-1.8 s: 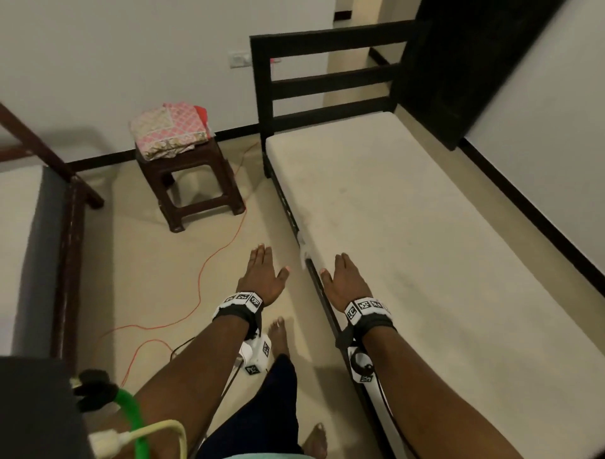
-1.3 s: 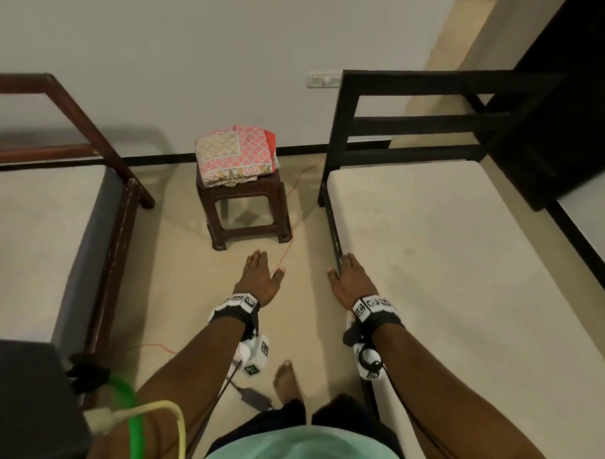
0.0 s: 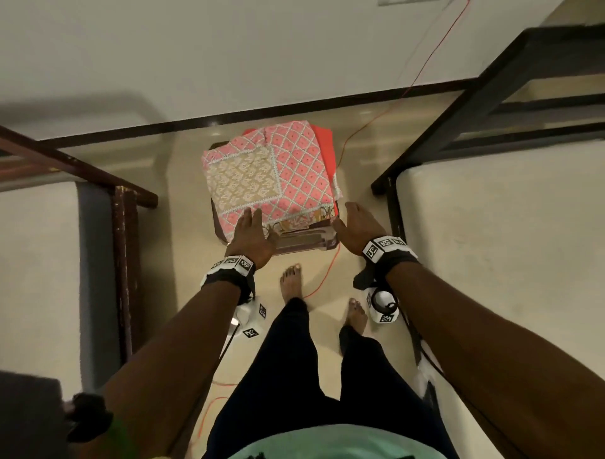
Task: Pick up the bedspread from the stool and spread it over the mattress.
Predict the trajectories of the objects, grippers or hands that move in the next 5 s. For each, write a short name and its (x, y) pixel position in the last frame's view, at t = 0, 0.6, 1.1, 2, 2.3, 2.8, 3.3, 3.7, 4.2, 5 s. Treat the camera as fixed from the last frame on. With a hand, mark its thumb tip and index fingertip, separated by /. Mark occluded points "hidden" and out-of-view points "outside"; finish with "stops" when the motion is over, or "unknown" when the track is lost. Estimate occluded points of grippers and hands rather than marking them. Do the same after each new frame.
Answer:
red and pink patterned bedspread: (271, 178) (269, 175) (264, 171) (309, 185) (428, 244) (577, 362) (594, 386) (589, 381) outside (549, 317)
left hand: (275, 231)/(256, 209) (292, 228)/(276, 184) (265, 207)/(244, 177) (283, 185)/(250, 183) (415, 251)/(379, 231) (547, 357)/(525, 330) (579, 354)/(590, 335) (543, 382)/(572, 360) (566, 309)/(543, 297) (539, 299)/(536, 291)
right hand: (336, 218)/(347, 207) (299, 196)/(324, 194) (289, 188)/(317, 179) (343, 208)/(364, 204) (472, 290)/(491, 287) outside (592, 432)/(591, 432) (588, 429)/(591, 431) outside (560, 385)/(586, 422)

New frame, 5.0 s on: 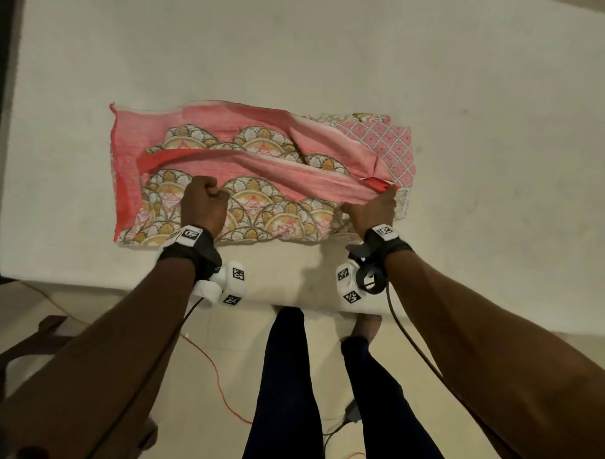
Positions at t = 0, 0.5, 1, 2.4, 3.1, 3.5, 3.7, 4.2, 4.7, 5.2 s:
red and pink patterned bedspread: (263, 175) (273, 179) (268, 178) (384, 148) (386, 139) (415, 137) (427, 150) (426, 162) (427, 157) (425, 157)
left hand: (223, 192)/(215, 186) (270, 214)/(268, 160) (210, 201)/(173, 174) (369, 226)/(357, 250) (349, 184)/(344, 171) (478, 206)/(478, 180) (524, 225)/(518, 210) (371, 188)/(335, 171) (478, 199)/(467, 187) (431, 233)/(430, 212)
right hand: (344, 207)/(395, 192) (321, 245)/(312, 235) (361, 206)/(392, 212) (428, 123)/(445, 107) (371, 125)/(400, 107) (499, 111)/(482, 106) (540, 130)/(534, 133) (426, 127)/(430, 121) (441, 113)/(444, 92) (501, 155)/(515, 148)

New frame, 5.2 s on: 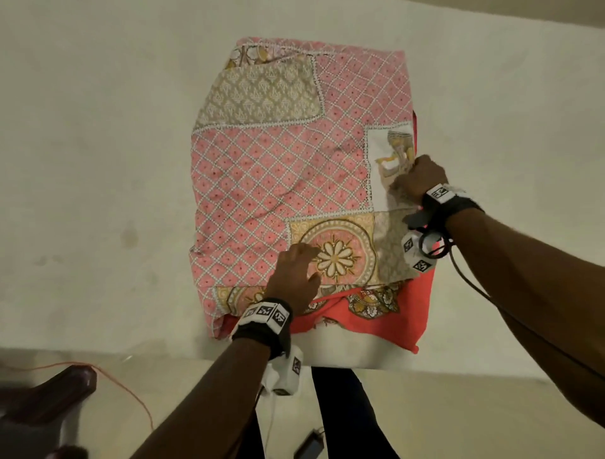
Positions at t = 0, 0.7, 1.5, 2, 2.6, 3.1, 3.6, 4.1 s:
red and pink patterned bedspread: (310, 189) (313, 202) (325, 202) (178, 189) (159, 190) (180, 193) (223, 194) (247, 191)
left hand: (315, 275)/(318, 251) (376, 293)/(383, 245) unknown
right hand: (397, 183)/(415, 173) (402, 260)/(412, 260) (377, 259)/(369, 263) (246, 211)/(257, 227) (210, 230)/(229, 232) (311, 233)/(339, 228) (339, 236)/(349, 249) (323, 209)/(316, 208)

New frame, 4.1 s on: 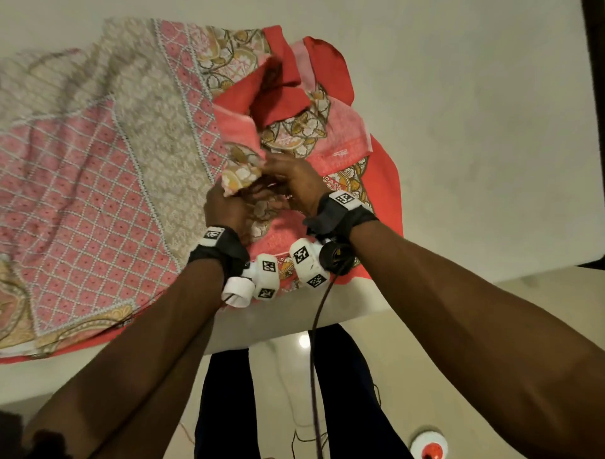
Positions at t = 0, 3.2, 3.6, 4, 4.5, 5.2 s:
red and pink patterned bedspread: (189, 175) (21, 223) (61, 213) (112, 217) (156, 203) (188, 204)
left hand: (246, 186)/(243, 178) outside (57, 265)/(61, 252) (214, 268)/(216, 257) (320, 254)/(305, 250) (384, 251)/(375, 235)
right hand: (270, 172)/(265, 173) (15, 209)/(29, 182) (98, 191)/(102, 158) (182, 177)/(169, 161) outside (290, 108)/(290, 100)

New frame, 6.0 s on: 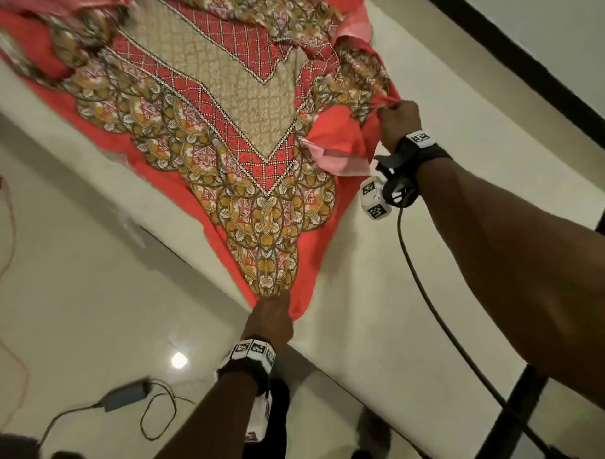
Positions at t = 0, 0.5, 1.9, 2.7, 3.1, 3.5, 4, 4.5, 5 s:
red and pink patterned bedspread: (236, 118) (220, 122) (199, 139) (251, 142) (289, 171) (326, 198) (336, 205) stops
left hand: (279, 317)/(285, 296) (302, 336)/(298, 321) (342, 261)/(327, 245) (368, 348)/(357, 347) (410, 379)/(393, 378) (448, 429)/(428, 431) (475, 438)/(464, 440) (481, 433)/(466, 435) (486, 433)/(465, 435)
right hand: (381, 110)/(375, 123) (427, 133)/(425, 147) (387, 127)/(380, 132) (503, 76)/(505, 67) (541, 128)/(542, 114) (578, 170)/(583, 160) (596, 186)/(599, 178) (591, 198)/(597, 189) (588, 207)/(588, 204)

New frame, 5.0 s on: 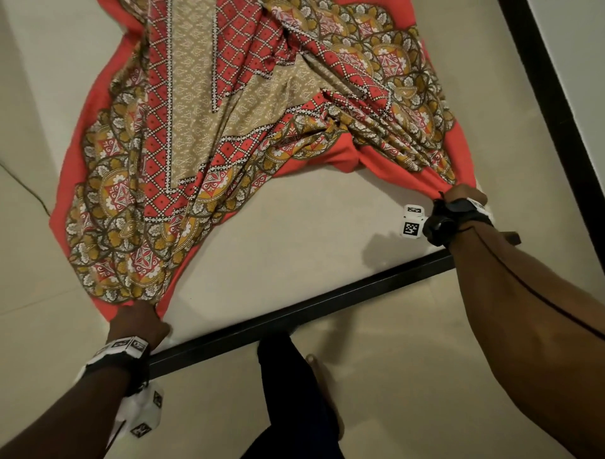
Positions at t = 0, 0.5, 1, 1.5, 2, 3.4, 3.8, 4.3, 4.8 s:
red and pink patterned bedspread: (251, 114) (263, 129) (265, 128) (290, 117) (290, 117) (290, 117) (284, 99) (264, 77) (262, 70)
left hand: (170, 339)/(151, 328) (159, 351)/(142, 358) (159, 330)/(152, 334) (99, 272)/(95, 266) outside outside outside outside outside
right hand: (440, 194)/(448, 198) (463, 231)/(463, 241) (423, 229)/(439, 234) (251, 184)/(285, 189) (20, 146)/(57, 161) outside outside outside outside

